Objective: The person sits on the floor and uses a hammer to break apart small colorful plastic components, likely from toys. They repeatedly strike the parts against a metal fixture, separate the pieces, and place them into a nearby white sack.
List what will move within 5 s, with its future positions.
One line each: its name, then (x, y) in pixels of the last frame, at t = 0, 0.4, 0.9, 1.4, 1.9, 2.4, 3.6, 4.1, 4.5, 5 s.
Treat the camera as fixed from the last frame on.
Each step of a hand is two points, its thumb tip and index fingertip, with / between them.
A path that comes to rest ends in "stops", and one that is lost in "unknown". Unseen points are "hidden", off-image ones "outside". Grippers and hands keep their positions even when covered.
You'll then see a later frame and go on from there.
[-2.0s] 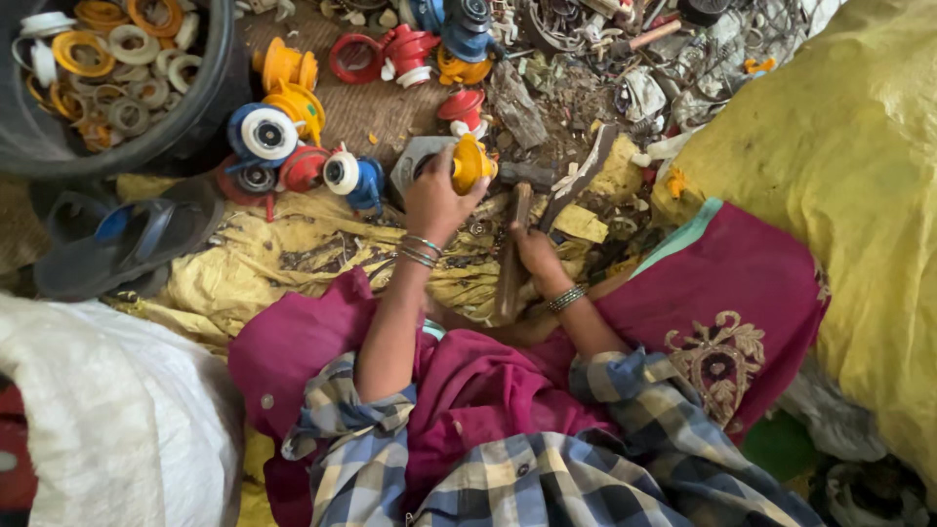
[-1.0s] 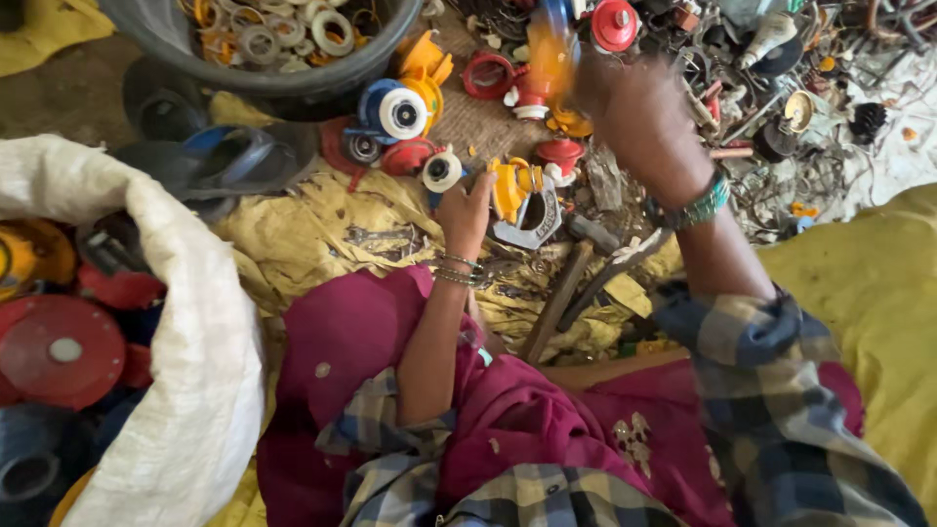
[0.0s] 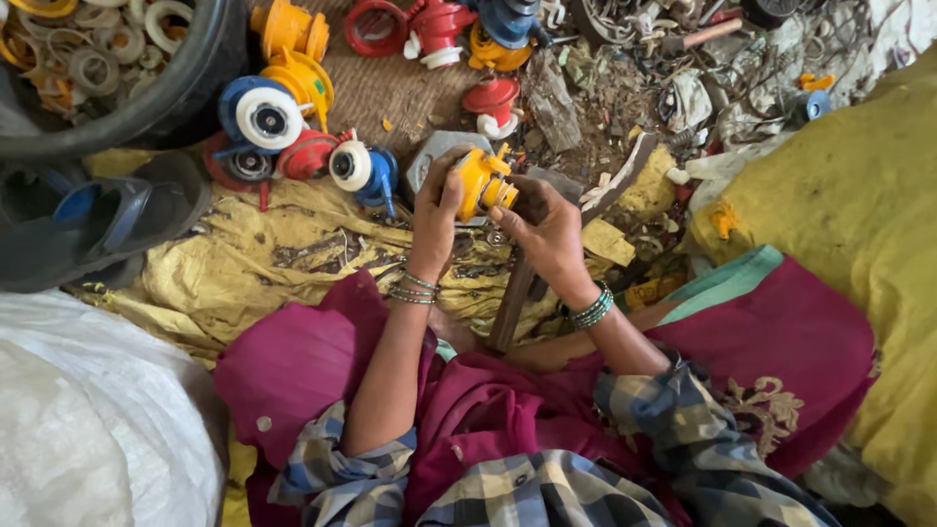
yellow gas regulator body: (482, 183) (399, 160) (413, 152) (426, 146) (506, 227) (510, 208) (508, 186) (535, 188) (577, 163) (535, 172)
left hand: (465, 176)/(470, 154) (383, 149)/(383, 136) (376, 143)/(380, 127) (376, 137)/(392, 120) (478, 163)/(471, 128) (419, 153)/(381, 117) (405, 146)/(422, 139) (416, 147)/(433, 135) (420, 149)/(435, 139) (512, 186)/(493, 156)
right hand: (495, 212)/(508, 180) (486, 230)/(502, 194) (481, 268)/(477, 237) (385, 28)/outside (508, 203)/(497, 174) (518, 183)/(514, 168) (497, 207)/(511, 165) (571, 143)/(526, 149) (555, 180)/(590, 128) (547, 165)/(544, 139)

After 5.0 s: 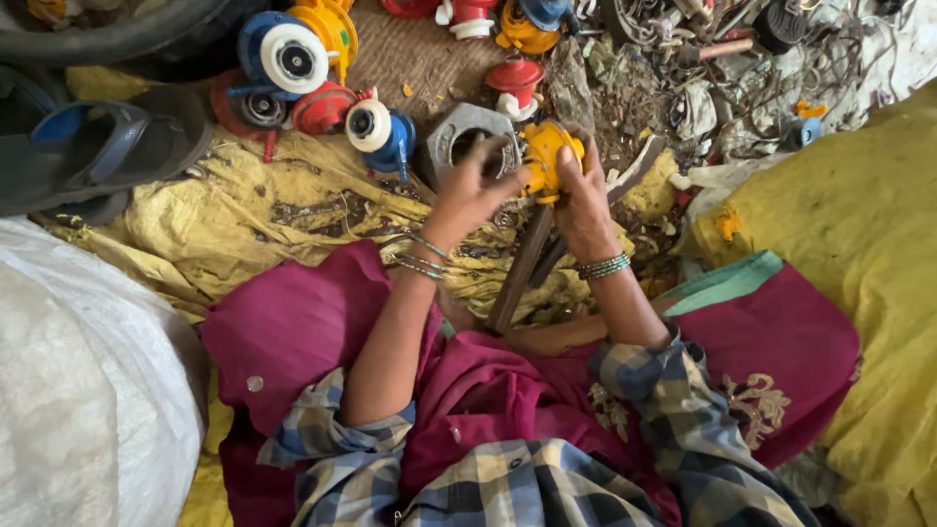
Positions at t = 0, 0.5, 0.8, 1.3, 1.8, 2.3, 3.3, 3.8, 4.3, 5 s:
yellow gas regulator body: (549, 158) (557, 158) (552, 166) (538, 161) (519, 173) (546, 160) (515, 179) (476, 168) (421, 186) (424, 183)
wooden-handled hammer: (530, 252) (530, 252) (530, 252) (530, 252) (530, 252) (530, 252) (530, 252) (530, 252) (530, 252) (559, 247)
left hand: (524, 169)/(507, 139) (523, 194)/(516, 171) (504, 192)/(497, 185) outside (450, 113)/(422, 85) (524, 203)/(520, 143) (518, 164)/(491, 141) (493, 199)/(457, 155) (438, 195)/(411, 171) (455, 205)/(418, 176)
right hand: (564, 152)/(561, 126) (599, 138)/(559, 131) (583, 139)/(551, 139) (554, 134)/(546, 125) (498, 186)/(521, 143) (592, 138)/(545, 131) (552, 153)/(501, 166) (523, 168)/(469, 202) (552, 196)/(544, 187) (538, 197)/(529, 211)

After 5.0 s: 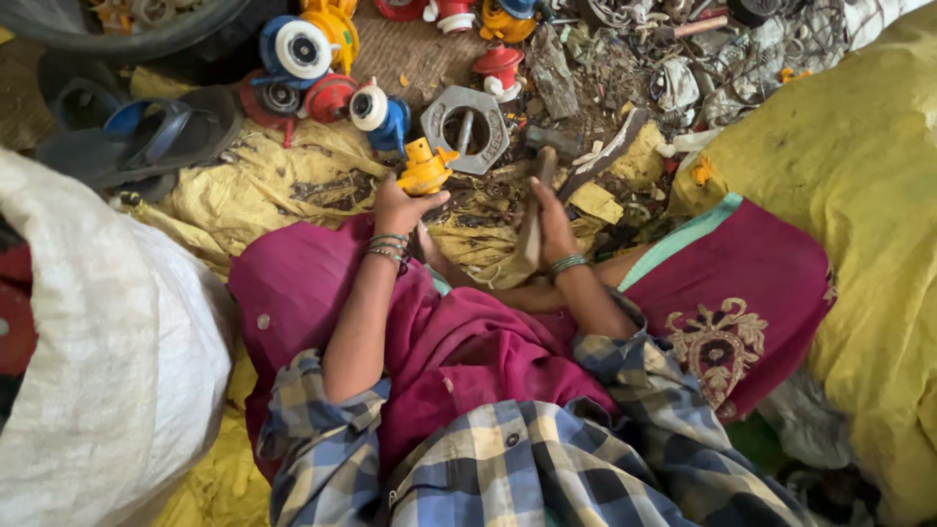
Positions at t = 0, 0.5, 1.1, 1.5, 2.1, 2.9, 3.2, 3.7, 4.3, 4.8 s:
yellow gas regulator body: (426, 168) (424, 161) (438, 161) (442, 163) (440, 163) (426, 154) (431, 131) (428, 152) (428, 158) (451, 150)
wooden-handled hammer: (537, 198) (528, 176) (481, 161) (505, 158) (580, 109) (566, 190) (556, 195) stops
left hand: (454, 186)/(421, 163) (452, 172)/(433, 168) (461, 175)/(431, 170) (465, 181)/(427, 176) (464, 179)/(424, 177) (448, 162)/(434, 159) (438, 152)/(424, 124) (437, 151)/(418, 132) (400, 143)/(409, 149) (421, 134)/(419, 147)
right hand: (532, 176)/(526, 190) (522, 222)/(534, 199) (508, 223)/(532, 196) (525, 223)/(554, 189) (599, 185)/(622, 149) (570, 184)/(564, 193) (550, 200)/(545, 207) (542, 206)/(538, 217) stops

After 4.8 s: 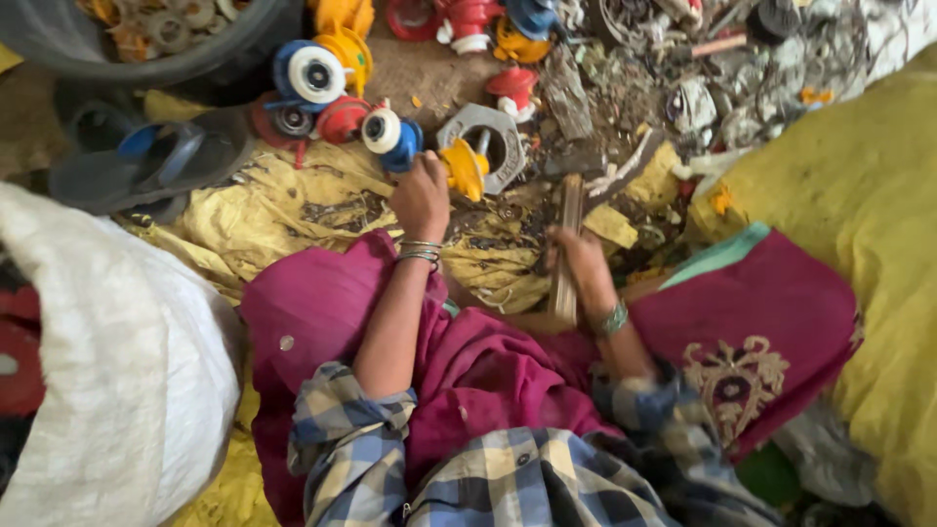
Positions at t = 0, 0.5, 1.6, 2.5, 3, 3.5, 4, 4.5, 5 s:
yellow gas regulator body: (463, 168) (471, 165) (479, 167) (469, 173) (464, 171) (470, 177) (477, 180) (477, 180) (464, 178)
wooden-handled hammer: (570, 220) (538, 207) (609, 177) (524, 215) (554, 211) (517, 224) (537, 233) (555, 226) (555, 223)
left hand: (432, 152)/(430, 164) (441, 149)/(438, 159) (446, 147)/(446, 164) (442, 147)/(441, 163) (446, 166)/(442, 157) (455, 178)/(451, 168) (462, 179)/(457, 170) (461, 177)/(458, 159) (463, 194)/(444, 171)
right hand: (554, 226)/(550, 231) (524, 261)/(549, 232) (556, 236)/(584, 209) (527, 273)/(542, 258) (535, 255)/(549, 238) (517, 277)/(538, 244) (531, 274)/(554, 246) (536, 261)/(549, 252) (536, 265)/(553, 245)

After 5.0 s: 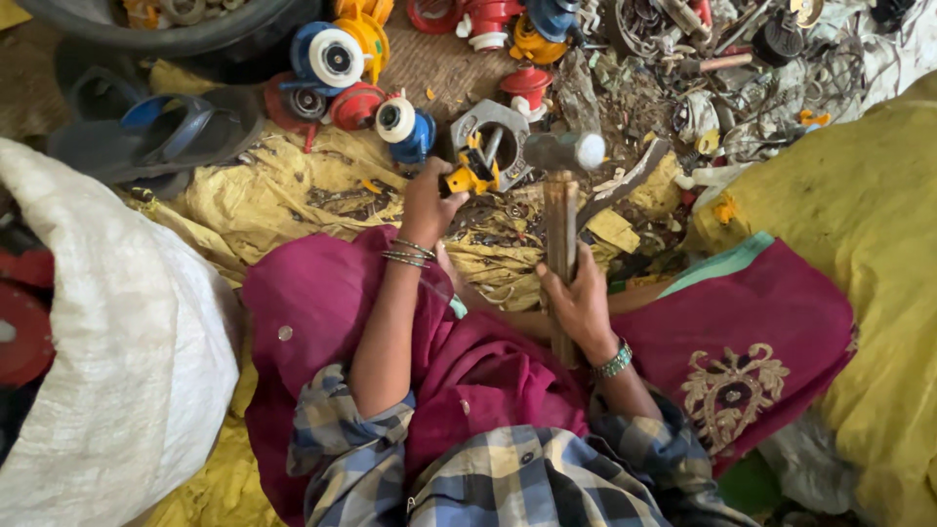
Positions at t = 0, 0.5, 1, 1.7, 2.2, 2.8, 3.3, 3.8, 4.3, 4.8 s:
yellow gas regulator body: (470, 174) (478, 177) (473, 178) (476, 183) (477, 157) (463, 175) (468, 193) (467, 204) (455, 208) (471, 217)
wooden-handled hammer: (561, 224) (526, 222) (517, 221) (536, 217) (589, 240) (571, 247) stops
black rubber diaphragm disc: hidden hidden hidden hidden hidden (484, 193) (484, 219) (479, 235) (476, 228) (483, 237)
left hand: (468, 190)/(451, 167) (470, 189)/(468, 163) (477, 193)/(466, 166) (478, 191)/(466, 164) (463, 157)/(464, 142) (444, 157)/(468, 156) (460, 171)/(472, 172) (466, 163)/(474, 188) (455, 162)/(469, 189) (483, 173)/(481, 194)
right hand: (539, 264)/(557, 246) (518, 263)/(541, 232) (514, 264)/(538, 248) (527, 264)/(543, 246) (584, 240)/(572, 245) (498, 204)/(507, 153) (502, 208)/(506, 194) (497, 236)/(490, 220) (494, 236)/(489, 215) (500, 239)/(497, 221)

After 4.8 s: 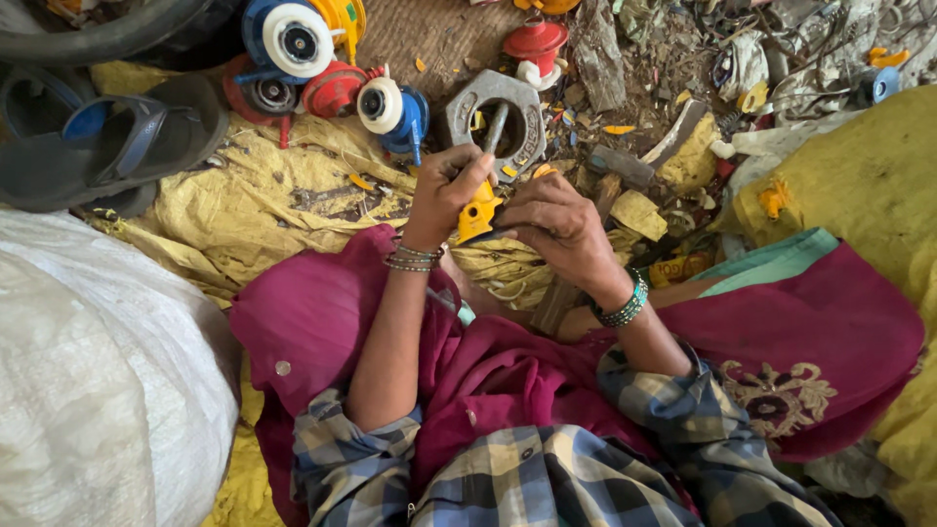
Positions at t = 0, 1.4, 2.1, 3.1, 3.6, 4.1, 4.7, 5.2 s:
yellow gas regulator body: (476, 212) (468, 182) (483, 180) (496, 196) (455, 171) (239, 336) (48, 409) outside
black rubber diaphragm disc: (490, 234) (499, 184) (508, 175) (746, 108) (599, 159) (599, 137) (578, 127) (564, 138)
left hand: (487, 159)/(487, 181) (453, 137)/(470, 158) (470, 137)/(476, 171) (482, 141)/(486, 171) (440, 126)/(469, 144) (113, 310)/(174, 316) (185, 411)/(93, 423) (114, 453)/(55, 474)
right hand: (510, 237)/(505, 220) (512, 193)/(520, 159) (515, 201)/(529, 185) (778, 152)/(784, 129) (595, 158)/(603, 167) (595, 131)/(598, 136) (596, 119)/(599, 129) (593, 146)/(592, 141)

